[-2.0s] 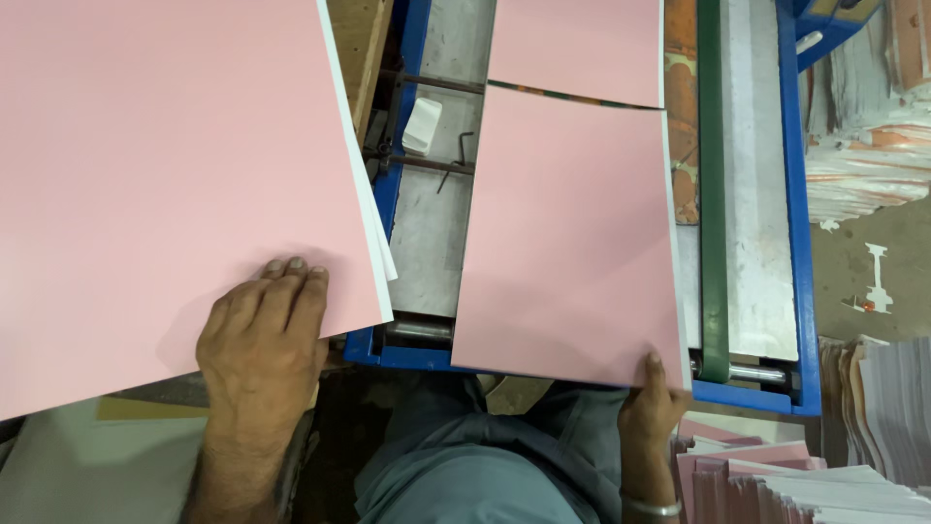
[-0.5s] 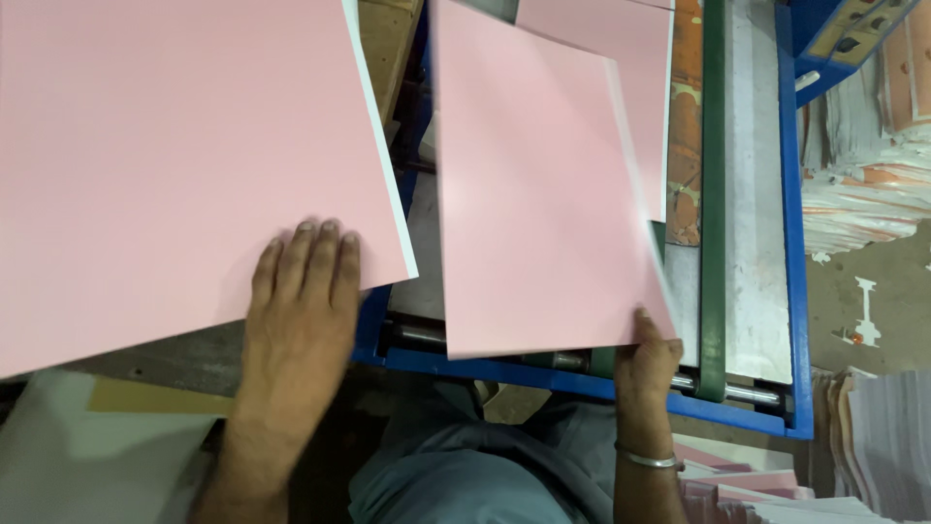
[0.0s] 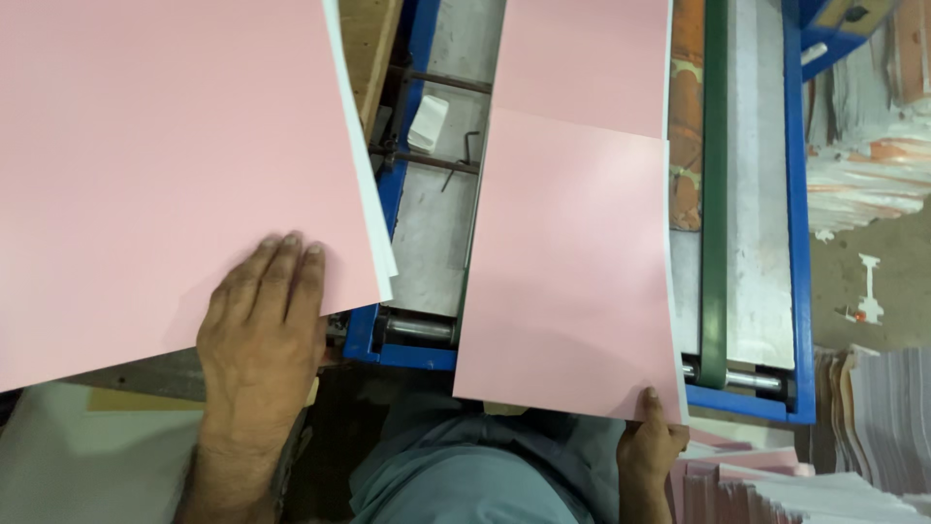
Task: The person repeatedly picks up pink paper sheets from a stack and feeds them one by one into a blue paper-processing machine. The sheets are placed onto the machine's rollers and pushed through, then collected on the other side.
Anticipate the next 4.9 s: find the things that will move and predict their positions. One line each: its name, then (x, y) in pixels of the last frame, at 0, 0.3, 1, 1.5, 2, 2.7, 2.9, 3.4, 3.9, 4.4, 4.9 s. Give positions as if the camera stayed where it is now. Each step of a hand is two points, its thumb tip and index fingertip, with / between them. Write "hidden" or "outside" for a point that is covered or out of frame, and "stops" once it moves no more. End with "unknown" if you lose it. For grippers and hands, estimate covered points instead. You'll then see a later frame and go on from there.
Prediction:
pink paper sheet: (572, 262) (580, 250) (599, 29) (599, 29) (599, 29) (599, 29) (599, 29) (599, 29) hidden hidden hidden
pink paper sheet: (160, 157) (166, 160) (145, 143) (345, 191) (594, 222) (607, 248) (597, 217) (579, 32) stops
pink paper sheet: hidden hidden hidden (68, 157) (148, 136) (160, 145) (154, 150) (133, 144) (322, 191) (572, 196) (573, 257)
pink paper sheet: hidden hidden hidden hidden hidden hidden hidden hidden (58, 164) (137, 147) (162, 160)
left hand: (319, 292)/(314, 252) (321, 311)/(322, 270) (269, 316)/(277, 259) (518, 393)/(504, 325) (321, 282)/(319, 237) (316, 297)/(315, 265) (314, 301)/(316, 268) (245, 306)/(250, 262) (512, 390)/(502, 323) (310, 290)/(312, 242) (312, 292)/(301, 260)
right hand: (653, 392)/(653, 384) (652, 373)/(649, 375) (632, 320)/(619, 312) (528, 326)/(510, 308) (662, 320)/(667, 310) (643, 374)/(643, 371) (648, 329)/(659, 329) (625, 316)/(621, 304) (521, 329)/(498, 313) (667, 304)/(670, 298) (657, 385)/(658, 379)

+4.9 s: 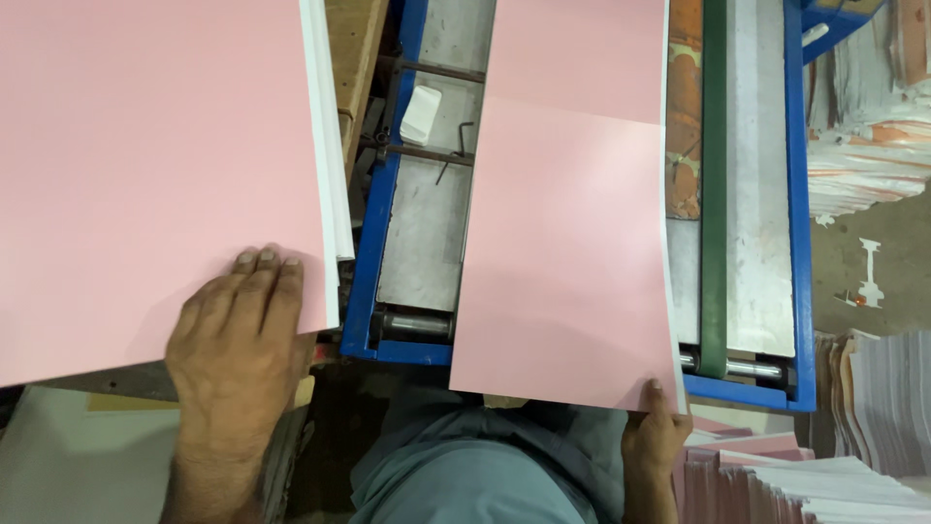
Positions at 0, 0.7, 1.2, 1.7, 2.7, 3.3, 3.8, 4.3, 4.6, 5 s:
pink paper sheet: (569, 255) (571, 176) (539, 113) (539, 113) (539, 113) (539, 113) hidden hidden hidden hidden
pink paper sheet: (145, 163) (143, 171) (137, 179) (454, 180) (572, 231) (579, 42) stops
pink paper sheet: hidden hidden hidden (102, 165) (148, 164) (119, 162) (356, 187) (578, 213) (573, 252) (574, 241)
pink paper sheet: hidden hidden hidden hidden hidden hidden (49, 158) (106, 134) (116, 135) (140, 155)
left hand: (305, 294)/(293, 262) (308, 322)/(275, 268) (285, 329)/(290, 266) (372, 319)/(337, 267) (298, 285)/(293, 264) (235, 289)/(244, 250) (481, 376)/(468, 304) (292, 238)/(269, 199) (293, 245)/(278, 227) (294, 282)/(293, 274)
right hand: (656, 380)/(658, 373) (643, 294)/(636, 288) (570, 316)/(551, 299) (614, 286)/(613, 268) (652, 348)/(651, 351) (618, 310)/(604, 300) (535, 302)/(526, 282) (671, 322)/(675, 313) (657, 372)/(658, 364) (655, 364)/(661, 367)

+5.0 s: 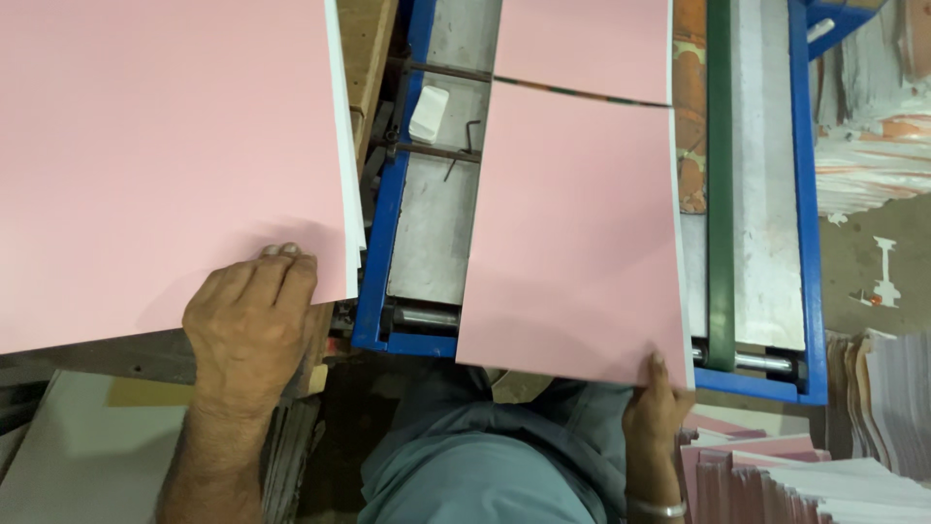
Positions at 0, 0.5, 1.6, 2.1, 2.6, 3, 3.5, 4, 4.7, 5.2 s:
pink paper sheet: (577, 233) (577, 184) (640, 16) (640, 16) (640, 16) (640, 16) (640, 16) hidden hidden hidden
pink paper sheet: (160, 146) (150, 141) (595, 185) (584, 265) (603, 206) (598, 162) (599, 7) stops
pink paper sheet: hidden hidden (155, 119) (188, 127) (193, 123) (195, 122) (172, 118) (480, 144) (579, 231) (590, 184)
left hand: (304, 270)/(304, 262) (324, 289)/(323, 255) (328, 263)/(322, 227) (341, 287)/(337, 253) (338, 321)/(332, 278) (342, 328)/(327, 277) (241, 290)/(249, 251) (384, 316)/(350, 265) (330, 299)/(315, 261) (317, 311)/(312, 270)
right hand: (660, 357)/(667, 361) (627, 313)/(616, 305) (687, 289)/(696, 278) (654, 390)/(660, 377) (658, 323)/(664, 311) (640, 284)/(636, 278) (584, 300)/(568, 283) (608, 275)/(610, 262) (639, 362)/(641, 356) (640, 296)/(651, 297)

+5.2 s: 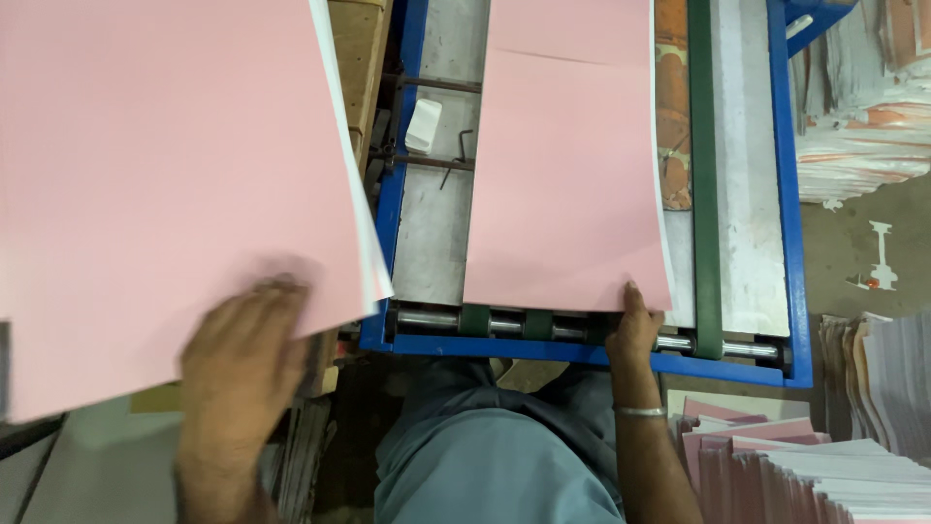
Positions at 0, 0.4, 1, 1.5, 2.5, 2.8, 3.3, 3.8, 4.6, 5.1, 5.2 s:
pink paper sheet: (567, 182) (555, 17) (555, 17) (555, 17) (555, 17) (555, 17) hidden hidden hidden hidden hidden
pink paper sheet: (167, 172) (122, 187) (407, 172) (564, 205) (566, 165) (558, 12) stops
pink paper sheet: hidden hidden (101, 197) (117, 183) (147, 169) (122, 164) (393, 176) (550, 212) (561, 205) (559, 139) (546, 19)
pink paper sheet: hidden hidden hidden hidden hidden hidden (104, 205) (132, 185) (139, 166) (132, 169) (132, 169)
left hand: (308, 325)/(300, 286) (260, 319)/(252, 278) (392, 330)/(369, 289) (310, 294)/(298, 278) (296, 310)/(286, 284) (265, 318)/(261, 270) (420, 315)/(387, 251) (311, 236)/(282, 207) (315, 274)/(313, 255) (315, 305)/(315, 273) (307, 314)/(303, 275)
right hand: (634, 285)/(644, 286) (583, 285)/(571, 279) (577, 264)/(577, 246) (646, 304)/(651, 295) (625, 282)/(620, 280) (610, 296)/(595, 286) (570, 259)/(567, 241) (665, 296)/(672, 281) (646, 320)/(653, 319) (621, 271)/(611, 268) (615, 279)/(603, 274)

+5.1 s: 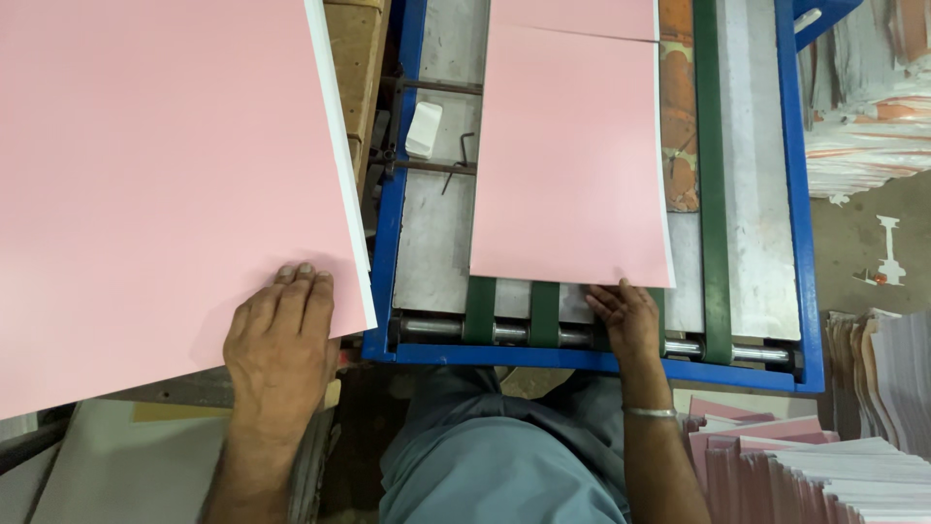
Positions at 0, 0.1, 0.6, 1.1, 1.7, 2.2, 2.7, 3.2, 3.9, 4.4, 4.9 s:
pink paper sheet: (570, 153) (561, 38) (561, 38) (561, 38) (561, 38) (561, 38) hidden hidden hidden hidden hidden
pink paper sheet: (153, 175) (152, 175) (321, 186) (570, 180) (569, 222) (565, 168) (565, 43) stops
pink paper sheet: hidden hidden (69, 185) (151, 166) (175, 164) (160, 175) (185, 174) (439, 174) (563, 240) (569, 189) (568, 124)
pink paper sheet: hidden hidden hidden hidden hidden hidden hidden (144, 179) (171, 179) (171, 181) (156, 172)
left hand: (325, 310)/(325, 278) (316, 318)/(313, 280) (509, 365)/(493, 301) (329, 287)/(314, 257) (329, 289)/(315, 275) (331, 310)/(320, 276) (334, 307)/(335, 261) (374, 313)/(332, 264) (327, 305)/(307, 272) (320, 318)/(321, 286) (236, 304)/(232, 261)
right hand: (626, 280)/(615, 277) (620, 289)/(607, 283) (495, 331)/(493, 290) (670, 282)/(675, 276) (659, 350)/(662, 349) (644, 283)/(637, 280) (566, 308)/(550, 284) (610, 275)/(608, 258) (655, 371)/(656, 365) (646, 296)/(653, 301) (612, 306)/(600, 295)

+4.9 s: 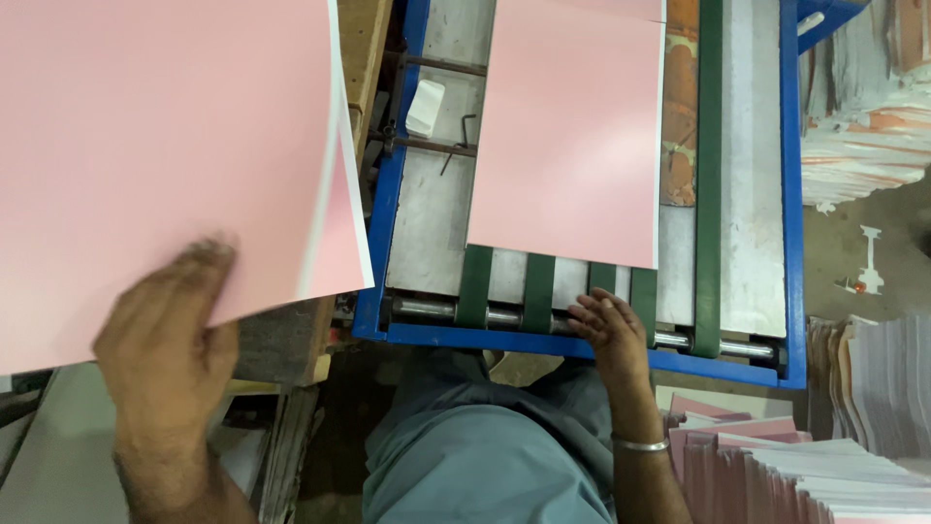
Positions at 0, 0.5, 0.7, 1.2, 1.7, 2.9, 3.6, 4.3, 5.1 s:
pink paper sheet: (148, 153) (397, 168) (513, 157) (574, 234) (569, 203) (583, 72) (583, 72) (583, 72) hidden
pink paper sheet: hidden (103, 166) (136, 163) (167, 159) (172, 153) (452, 168) (565, 246) (566, 175) (596, 103)
pink paper sheet: hidden hidden hidden hidden hidden (142, 155) (178, 151) (163, 156) (383, 169)
left hand: (230, 291)/(226, 247) (447, 342)/(427, 284) (327, 299)/(300, 254) (317, 283)/(294, 249) (314, 292)/(308, 257) (375, 302)/(329, 244) (311, 271)/(303, 257) (304, 280)/(307, 257) (494, 366)/(496, 313)
right hand: (607, 300)/(595, 289) (551, 279)/(551, 256) (625, 265)/(635, 249) (640, 358)/(651, 346) (630, 316)/(638, 309) (600, 274)/(604, 256) (631, 373)/(637, 362) (627, 293)/(627, 289) (566, 299)/(551, 298)

